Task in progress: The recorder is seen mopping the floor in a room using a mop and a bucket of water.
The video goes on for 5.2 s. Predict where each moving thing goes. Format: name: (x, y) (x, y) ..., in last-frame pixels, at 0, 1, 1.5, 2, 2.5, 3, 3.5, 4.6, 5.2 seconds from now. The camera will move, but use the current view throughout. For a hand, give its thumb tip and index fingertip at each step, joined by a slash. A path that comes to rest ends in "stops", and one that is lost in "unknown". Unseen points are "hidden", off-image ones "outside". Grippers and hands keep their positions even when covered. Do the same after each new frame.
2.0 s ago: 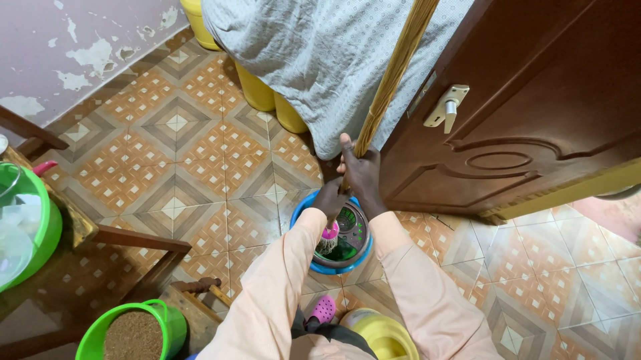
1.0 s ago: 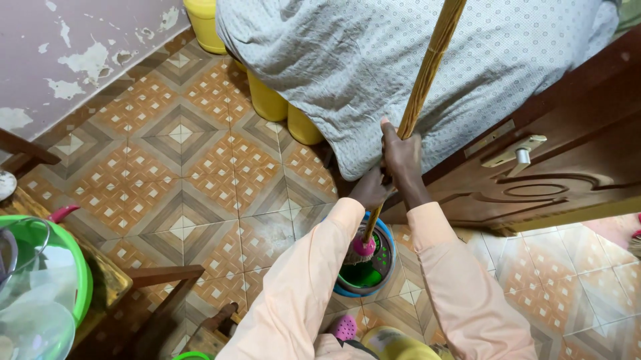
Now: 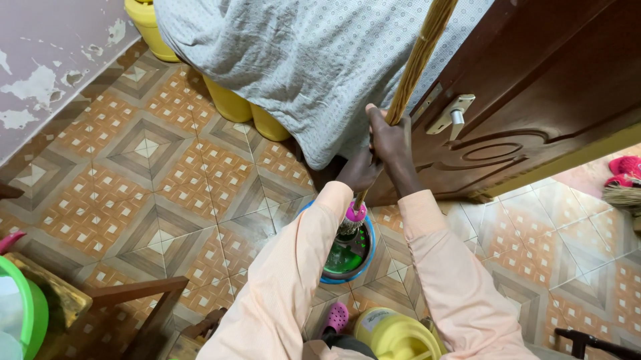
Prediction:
wooden-handled string mop: (394, 116) (402, 145) (406, 166) (404, 176) (368, 136) (204, 59) (97, 85) (95, 64) (66, 50)
left hand: (387, 158)/(387, 145) (387, 177)/(386, 170) (382, 190)/(385, 180) (383, 201)/(383, 196) (369, 171)/(361, 169) (253, 96)/(256, 101) (147, 103)/(131, 96) (122, 94)/(121, 94) (96, 75)/(104, 83)
right hand: (369, 105)/(373, 129) (380, 144)/(383, 162) (383, 158)/(382, 175) (382, 167)/(380, 186) (364, 74)/(370, 92) outside outside/(14, 32) (56, 14)/(52, 18) outside

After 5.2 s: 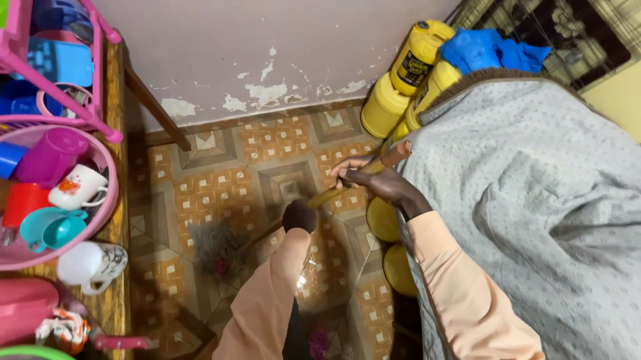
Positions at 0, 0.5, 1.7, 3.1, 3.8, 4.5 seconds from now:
wooden-handled string mop: (314, 202) (282, 80) (382, 69) (396, 81) (406, 114) (277, 102)
left hand: (313, 202)/(310, 208) (285, 99)/(283, 92) (387, 86)/(386, 85) (399, 105)/(399, 107) (403, 140)/(396, 138) (281, 116)/(277, 117)
right hand: (342, 171)/(334, 177) (281, 46)/(276, 51) (392, 44)/(386, 44) (402, 41)/(396, 39) (439, 71)/(428, 72) (301, 75)/(292, 77)

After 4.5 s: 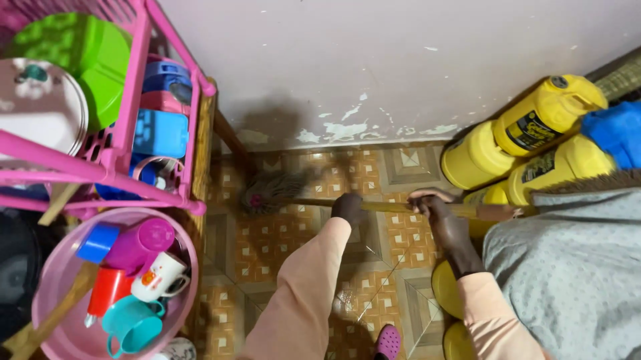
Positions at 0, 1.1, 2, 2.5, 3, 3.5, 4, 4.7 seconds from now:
wooden-handled string mop: (375, 206) (256, 198) (219, 249) (230, 220) (322, 212) (369, 247) (347, 337) outside
left hand: (370, 211)/(363, 207) (259, 196)/(254, 193) (219, 257)/(217, 255) (233, 209)/(230, 216) (330, 207)/(325, 201) (412, 255)/(409, 245) (347, 332)/(342, 330) outside
right hand: (426, 198)/(412, 198) (280, 204)/(274, 198) (234, 226)/(229, 235) (257, 196)/(250, 200) (376, 213)/(367, 215) (493, 263)/(477, 272) (396, 325)/(387, 329) outside

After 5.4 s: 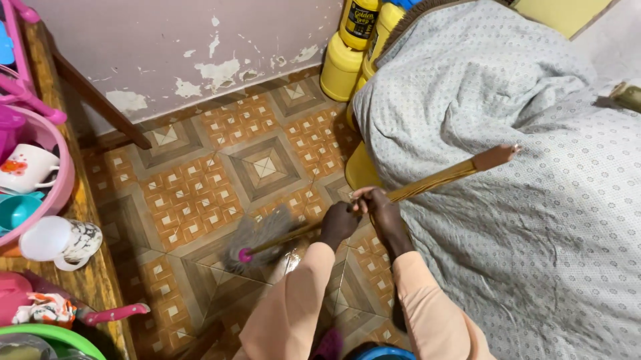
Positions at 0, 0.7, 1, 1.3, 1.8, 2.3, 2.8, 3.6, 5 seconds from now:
wooden-handled string mop: (357, 207) (422, 278) (462, 342) outside outside outside outside outside outside
left hand: (363, 215)/(356, 216) (419, 271)/(413, 273) (457, 334)/(446, 331) outside outside (431, 352)/(425, 340) outside outside (428, 340)/(422, 343)
right hand: (372, 192)/(358, 196) (439, 276)/(428, 283) (485, 351)/(468, 352) outside outside outside outside outside outside

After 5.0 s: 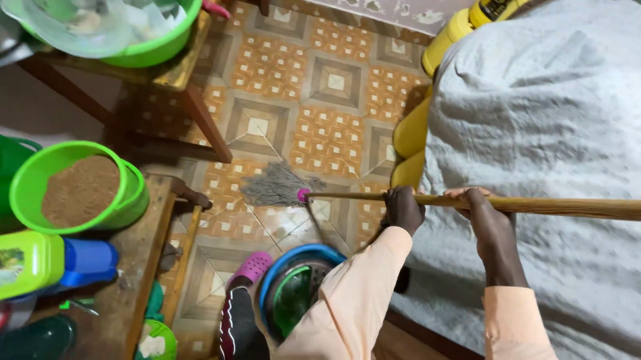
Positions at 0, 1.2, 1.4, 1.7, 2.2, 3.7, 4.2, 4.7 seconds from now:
wooden-handled string mop: (429, 200) (306, 253) (285, 263) (287, 248) (398, 250) (288, 303) (275, 357) outside
left hand: (421, 201)/(415, 200) (309, 244)/(303, 242) (292, 257)/(286, 255) (298, 233)/(292, 235) (396, 221)/(389, 225) (300, 268)/(292, 266) (292, 302)/(292, 300) outside
right hand: (468, 194)/(453, 199) (339, 229)/(327, 238) (309, 243)/(300, 252) (306, 227)/(301, 233) (424, 250)/(414, 253) (309, 277)/(299, 285) (282, 354)/(275, 354) outside

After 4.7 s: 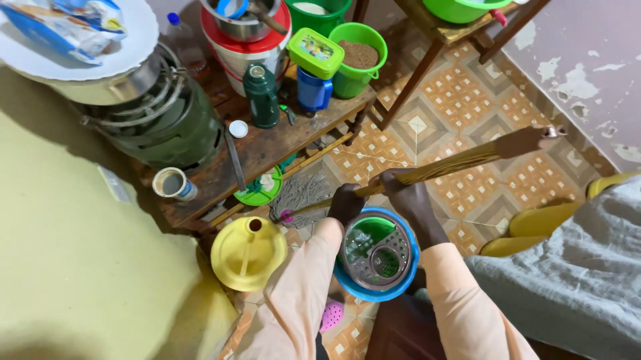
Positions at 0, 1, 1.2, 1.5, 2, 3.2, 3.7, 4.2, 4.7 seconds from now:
wooden-handled string mop: (369, 190) (158, 204) (152, 210) (140, 200) (173, 192) (92, 190) stops
left hand: (366, 192)/(362, 196) (180, 193)/(195, 189) (161, 198)/(177, 195) (160, 202)/(176, 202) (206, 191)/(216, 197) (243, 196)/(244, 205) (224, 194)/(226, 202) (259, 226)/(259, 231) (286, 263)/(286, 268)
right hand: (385, 174)/(375, 182) (130, 225)/(127, 207) (123, 241)/(118, 213) (98, 232)/(87, 186) (149, 210)/(149, 176) (283, 217)/(291, 209) (284, 216)/(294, 206) (320, 260)/(326, 253) (337, 295)/(336, 295)

